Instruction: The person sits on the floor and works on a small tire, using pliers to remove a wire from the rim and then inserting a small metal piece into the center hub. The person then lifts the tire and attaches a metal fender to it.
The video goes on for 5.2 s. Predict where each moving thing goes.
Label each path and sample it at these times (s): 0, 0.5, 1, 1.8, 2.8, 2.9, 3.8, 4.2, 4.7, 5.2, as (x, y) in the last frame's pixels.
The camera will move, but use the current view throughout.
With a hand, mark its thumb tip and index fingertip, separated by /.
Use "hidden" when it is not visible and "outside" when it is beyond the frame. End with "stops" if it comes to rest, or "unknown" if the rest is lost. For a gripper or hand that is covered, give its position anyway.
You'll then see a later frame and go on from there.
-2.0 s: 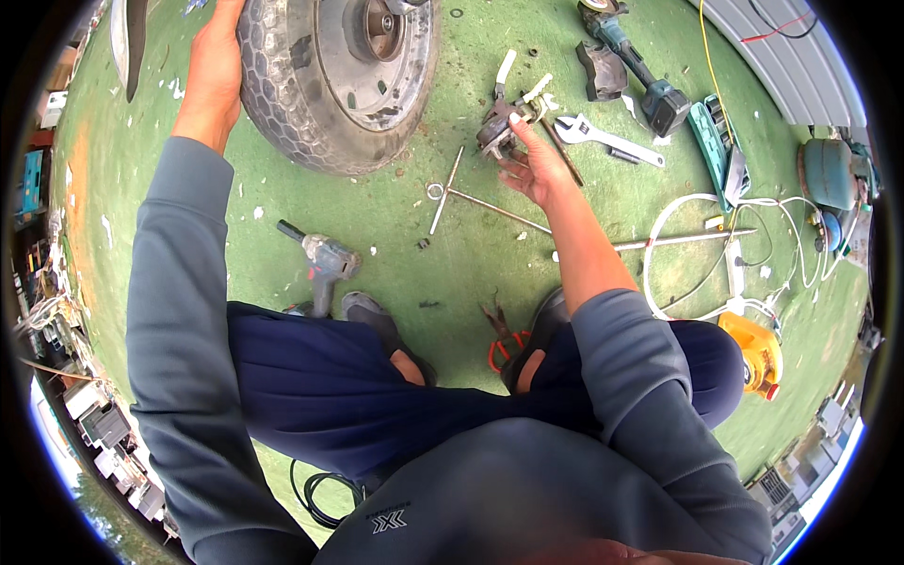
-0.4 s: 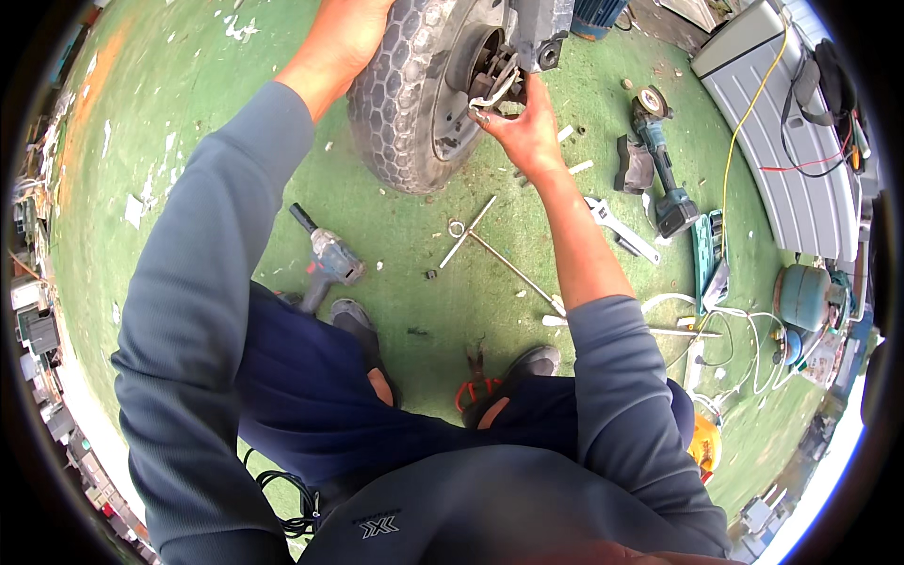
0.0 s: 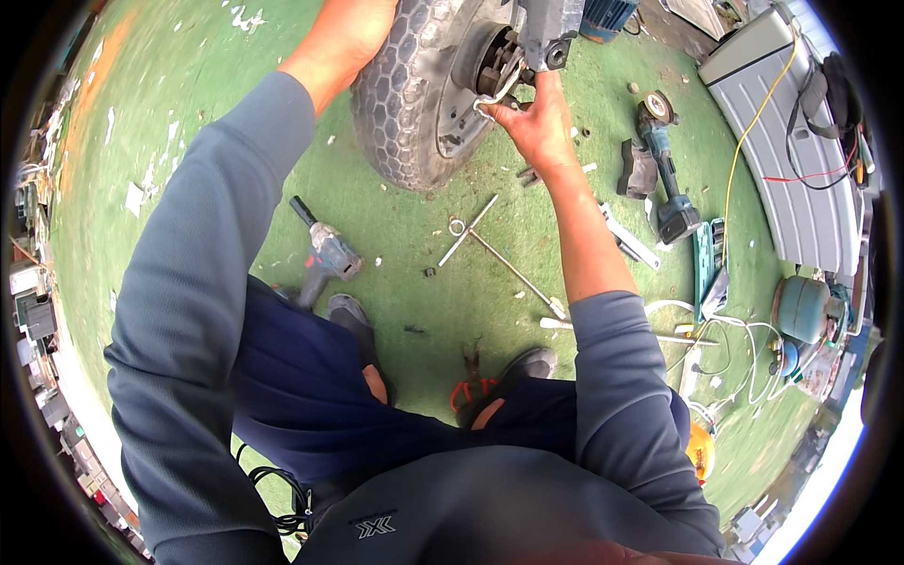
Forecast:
round metal drum brake assembly: (508, 71) (502, 69) (496, 65) (501, 60) (502, 60) (503, 61) (524, 85) (535, 87) (542, 92) (526, 88)
right hand: (487, 108)/(525, 67) (493, 86)/(520, 55) (485, 74)/(498, 70) (484, 70)/(494, 62) (483, 68)/(497, 55) (485, 68)/(495, 58) (561, 88)/(526, 70) (581, 95)/(525, 70) (598, 101)/(519, 76) (578, 91)/(517, 74)

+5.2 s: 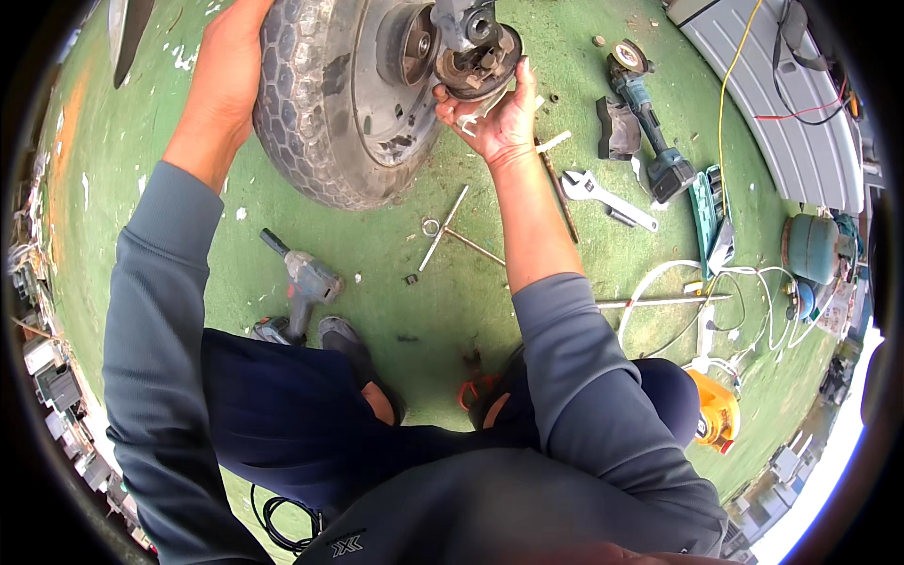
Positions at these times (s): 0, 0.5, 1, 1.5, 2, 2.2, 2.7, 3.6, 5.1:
small wheel with hexagon-tread tire: (360, 82) (370, 63) (365, 50) (369, 50) (350, 81) (359, 72) (375, 56) (376, 56) (363, 78)
round metal drum brake assembly: (477, 65) (465, 66) (454, 59) (449, 52) (432, 50) (438, 52) (435, 60) (431, 49) (431, 49)
right hand: (534, 58)/(464, 52) (432, 57)/(455, 38) (391, 68)/(444, 34) (399, 64)/(434, 46) (413, 67)/(439, 49) (415, 68)/(450, 54) (437, 47)/(434, 59) (452, 86)/(447, 85) outside

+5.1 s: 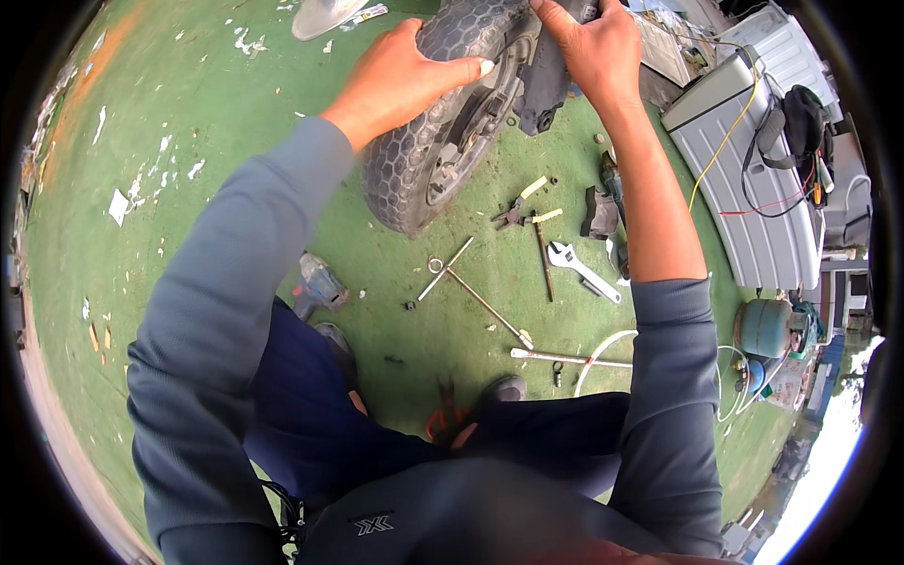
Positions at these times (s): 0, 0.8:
left hand: (480, 71)/(410, 24) (399, 43)/(359, 29)
right hand: (542, 27)/(575, 19) (584, 206)/(591, 204)

